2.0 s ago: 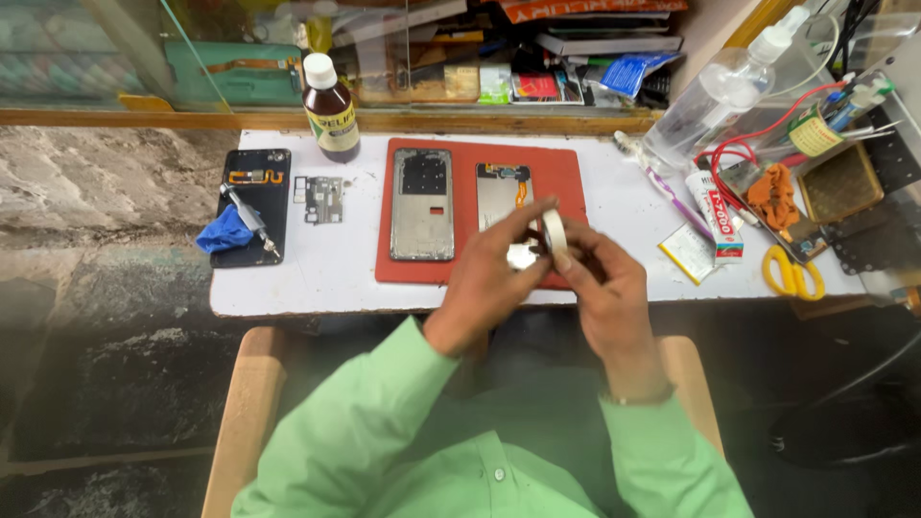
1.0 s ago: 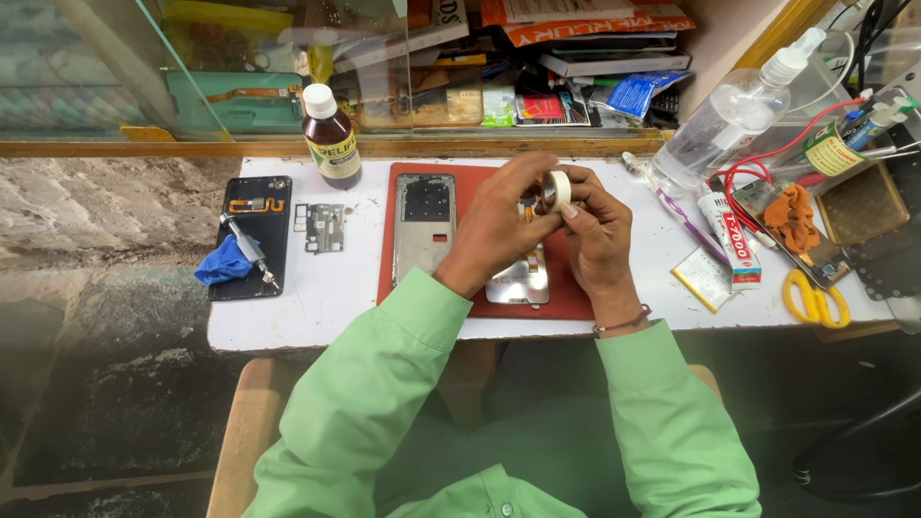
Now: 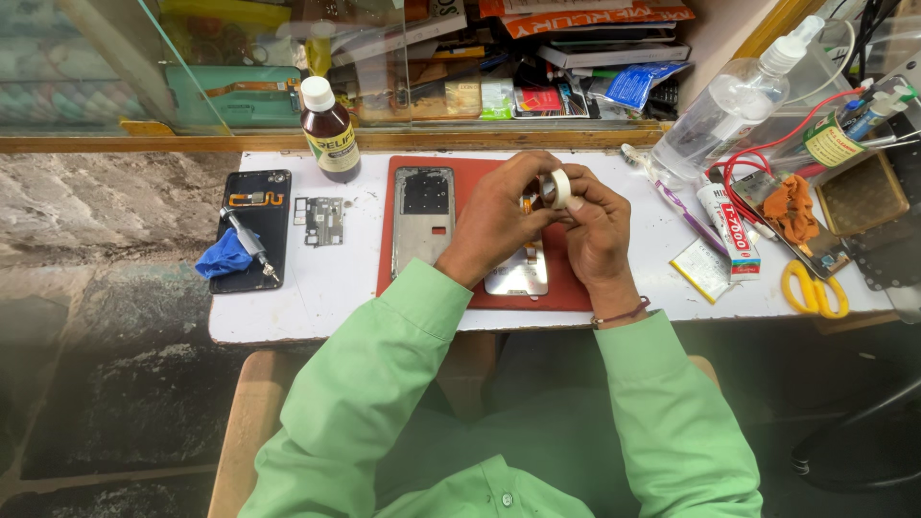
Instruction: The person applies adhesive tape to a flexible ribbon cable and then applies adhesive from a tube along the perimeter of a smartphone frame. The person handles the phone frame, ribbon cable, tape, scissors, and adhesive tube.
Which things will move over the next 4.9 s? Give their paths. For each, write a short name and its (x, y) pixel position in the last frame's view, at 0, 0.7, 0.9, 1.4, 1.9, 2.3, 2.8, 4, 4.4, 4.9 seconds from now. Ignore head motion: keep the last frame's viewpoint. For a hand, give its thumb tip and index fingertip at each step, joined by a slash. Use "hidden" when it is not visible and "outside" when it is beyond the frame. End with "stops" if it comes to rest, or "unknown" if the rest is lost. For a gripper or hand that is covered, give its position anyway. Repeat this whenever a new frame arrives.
left hand: (561, 211)/(558, 168) (561, 217)/(577, 159) (565, 210)/(559, 157) (551, 183)/(551, 170) (545, 185)/(548, 175) (544, 194)/(540, 185) (546, 193)/(531, 182) (550, 181)/(535, 186) (542, 172)/(534, 182) (509, 164)/(499, 189)
right hand: (575, 204)/(553, 196) (582, 191)/(585, 172) (585, 191)/(583, 168) (563, 199)/(574, 174) (563, 201)/(572, 174) (554, 200)/(566, 176) (556, 202)/(568, 176) (558, 203)/(570, 182) (566, 201)/(571, 184) (561, 188)/(566, 173)

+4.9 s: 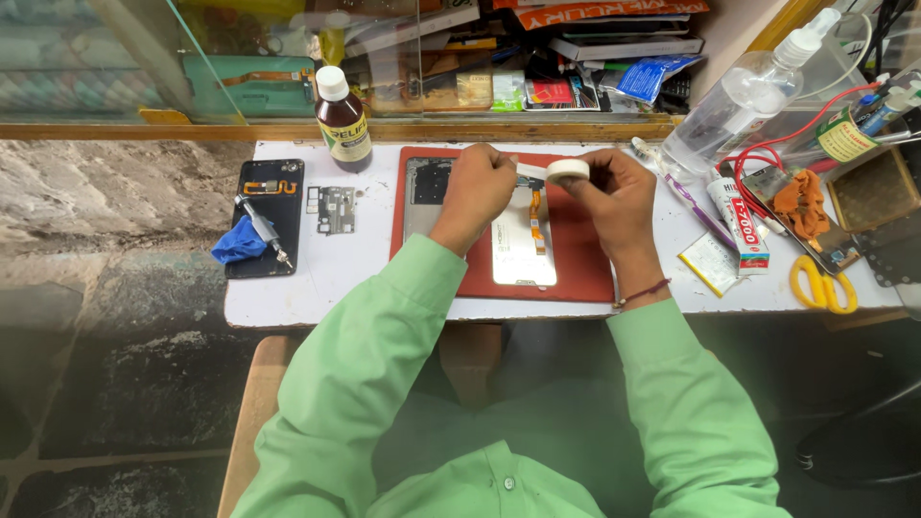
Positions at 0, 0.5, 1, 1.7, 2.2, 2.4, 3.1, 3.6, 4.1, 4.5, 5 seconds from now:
white tape roll: (567, 171) (562, 166) (575, 162) (561, 169) (561, 168) (569, 178) (550, 183) (545, 193) (548, 183) (567, 208) (567, 224)
yellow-handled scissors: (815, 270) (815, 270) (815, 270) (815, 270) (815, 270) (815, 270) (816, 278) (816, 281) (901, 332) (709, 257) (625, 203)
left hand: (516, 156)/(506, 181) (505, 165)/(492, 171) (513, 146)/(507, 164) (505, 160)/(486, 166) (505, 161)/(490, 169) (519, 157)/(521, 170) (482, 169)/(491, 184) (479, 179)/(488, 197) (480, 175)/(491, 190) (497, 197)/(512, 212) (492, 207)/(508, 223)
right hand: (568, 180)/(573, 165) (559, 172)/(560, 161) (575, 173)/(578, 162) (556, 177)/(561, 167) (560, 177)/(565, 168) (571, 190)/(570, 176) (790, 247)/(801, 243) (808, 288)/(829, 300) (829, 299)/(842, 290) (662, 287)/(671, 242) (573, 238)/(584, 215)

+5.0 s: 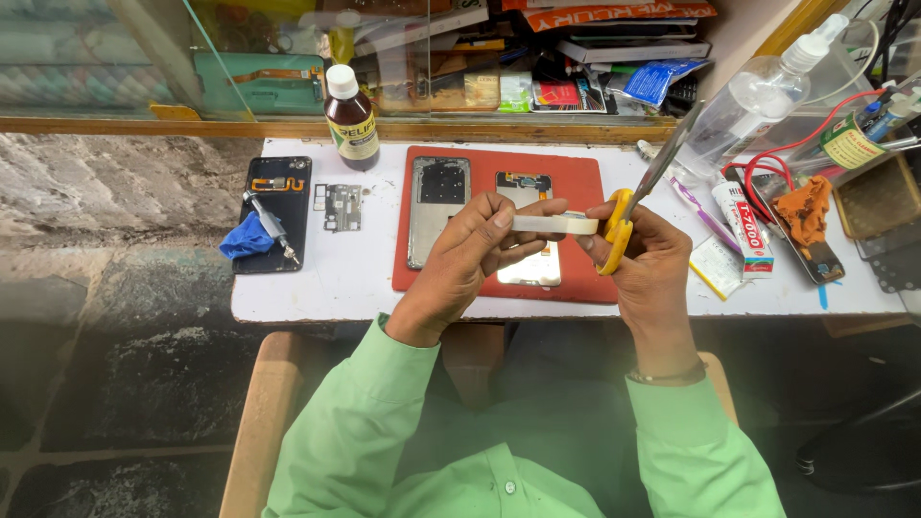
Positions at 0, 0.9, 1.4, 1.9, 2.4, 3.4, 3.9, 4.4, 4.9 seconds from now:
white tape roll: (576, 223) (528, 171) (551, 188) (556, 192) (521, 181) (564, 223) (751, 207) (802, 218) (802, 218)
yellow-handled scissors: (635, 201) (553, 320) (543, 305) (541, 308) (643, 306) (834, 263) stops
short strip of white tape: hidden hidden hidden hidden (478, 185) (516, 214) (515, 227) (540, 240) (541, 248)
left hand: (502, 204)/(517, 220) (445, 170)/(459, 184) (456, 181)/(470, 199) (459, 182)/(475, 200) (444, 171)/(462, 181) (492, 198)/(513, 211) (490, 210)/(498, 215) (520, 225)/(513, 206) (515, 232)/(506, 213)
right hand: (581, 237)/(593, 214) (595, 377)/(520, 365) (577, 347)/(519, 353) (561, 348)/(521, 359) (636, 345)/(620, 328) (723, 229)/(714, 215) (749, 229)/(765, 209) (667, 229)/(635, 214) (585, 244)/(561, 242)

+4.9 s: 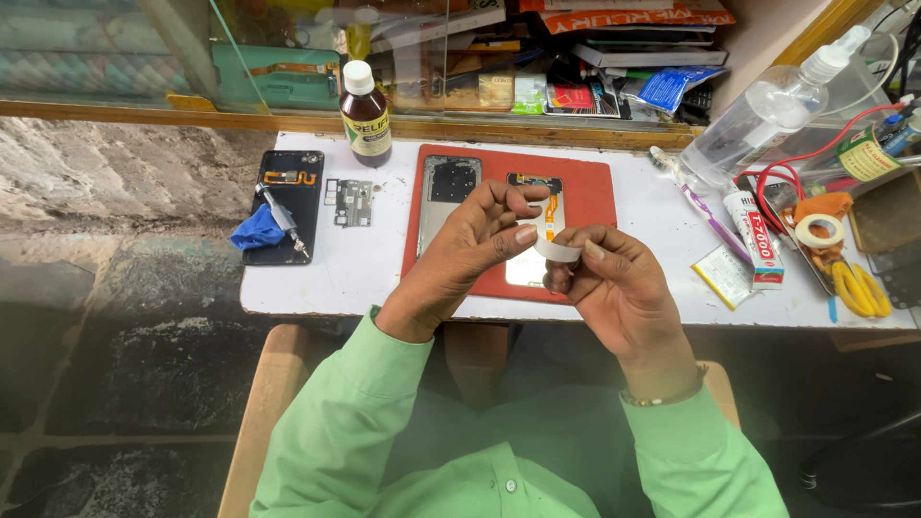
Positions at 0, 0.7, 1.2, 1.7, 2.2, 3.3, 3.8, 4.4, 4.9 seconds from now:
phone display panel with ribbon cable: (535, 230) (535, 230) (535, 230) (542, 219) (542, 192) (551, 182) stops
short strip of white tape: (554, 249) (574, 328) (592, 222) (576, 186) (566, 214) (576, 121) stops
left hand: (529, 232)/(519, 213) (404, 431)/(359, 388) (521, 283)/(501, 238) (532, 205)/(504, 188) (534, 139)/(538, 121) (550, 107)/(556, 118) (549, 111)/(551, 115) stops
right hand: (597, 247)/(574, 243) (600, 333)/(595, 327) (622, 228)/(586, 223) (598, 186)/(569, 196) (594, 209)/(572, 184) (605, 125)/(607, 124) (602, 124)/(607, 122) stops

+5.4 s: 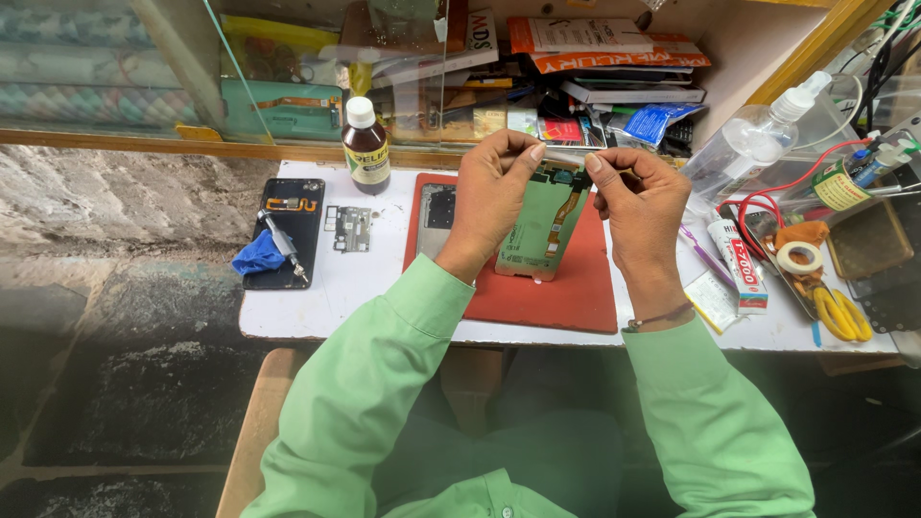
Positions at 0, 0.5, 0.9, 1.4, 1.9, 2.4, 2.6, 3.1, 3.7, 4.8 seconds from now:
short strip of white tape: (566, 154) (561, 156) (569, 167) (576, 171) (571, 167) (558, 169) (555, 169) (560, 172) (560, 175) (565, 178)
left hand: (540, 147)/(543, 152) (531, 151)/(545, 140) (545, 174)/(561, 166) (546, 175)/(560, 169) (534, 183)/(541, 174) (568, 170)/(561, 170) (558, 181)/(561, 165) (551, 169)/(550, 171) (554, 180)/(558, 174) (559, 185)/(563, 178)
right hand: (591, 159)/(594, 158) (591, 161)/(594, 158) (592, 169)/(593, 165) (593, 180)/(596, 162) (600, 177)/(597, 158) (580, 162)/(580, 168) (583, 163)/(582, 165) (573, 179)/(574, 171) (593, 187)/(588, 175) (598, 182)/(583, 159)

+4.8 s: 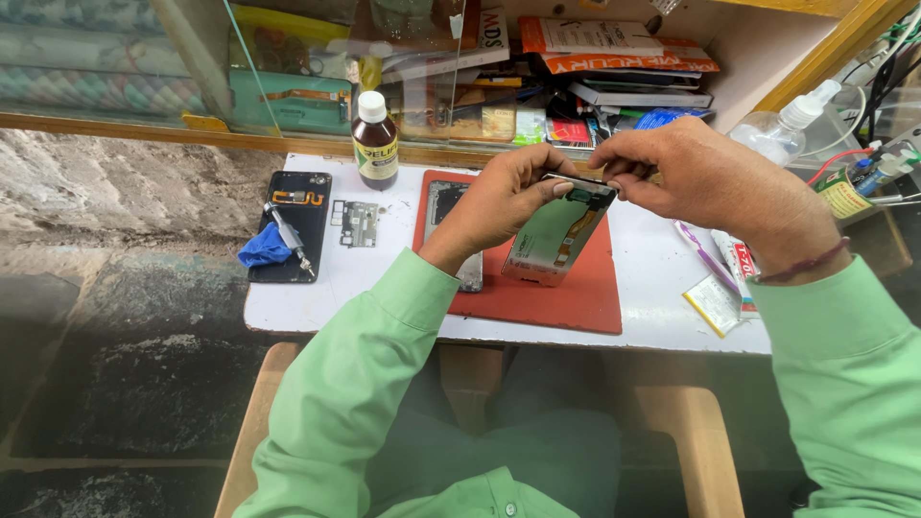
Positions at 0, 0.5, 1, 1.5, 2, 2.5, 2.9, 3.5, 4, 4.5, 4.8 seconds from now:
phone display panel with ribbon cable: (557, 230) (560, 231) (555, 231) (552, 233) (582, 224) (563, 244) (552, 242) (539, 247) stops
T-7000 adhesive tube: (741, 269) (741, 269) (741, 269) (741, 269) (741, 269) (741, 269) (741, 269) (739, 258) (761, 296) (516, 427) (523, 418)
short strip of white tape: (580, 180) (583, 181) (567, 179) (555, 175) hidden hidden hidden hidden hidden hidden hidden
left hand: (573, 187)/(577, 180) (576, 188)/(580, 183) (568, 188)/(577, 177) (563, 186)/(574, 180) (483, 216)/(477, 206) (551, 273)/(539, 231) (533, 299)/(537, 268) (467, 299)/(427, 256) (469, 349)/(463, 331) (499, 401)/(507, 373) (497, 421)/(502, 406)
right hand: (613, 185)/(599, 162) (626, 191)/(601, 143) (586, 190)/(588, 179) (566, 180)/(582, 179) (654, 236)/(656, 215) (572, 286)/(590, 258) (579, 285)/(595, 272) (729, 267)/(761, 265) (772, 345)/(786, 325) (519, 437)/(533, 392) (561, 406)/(545, 387)

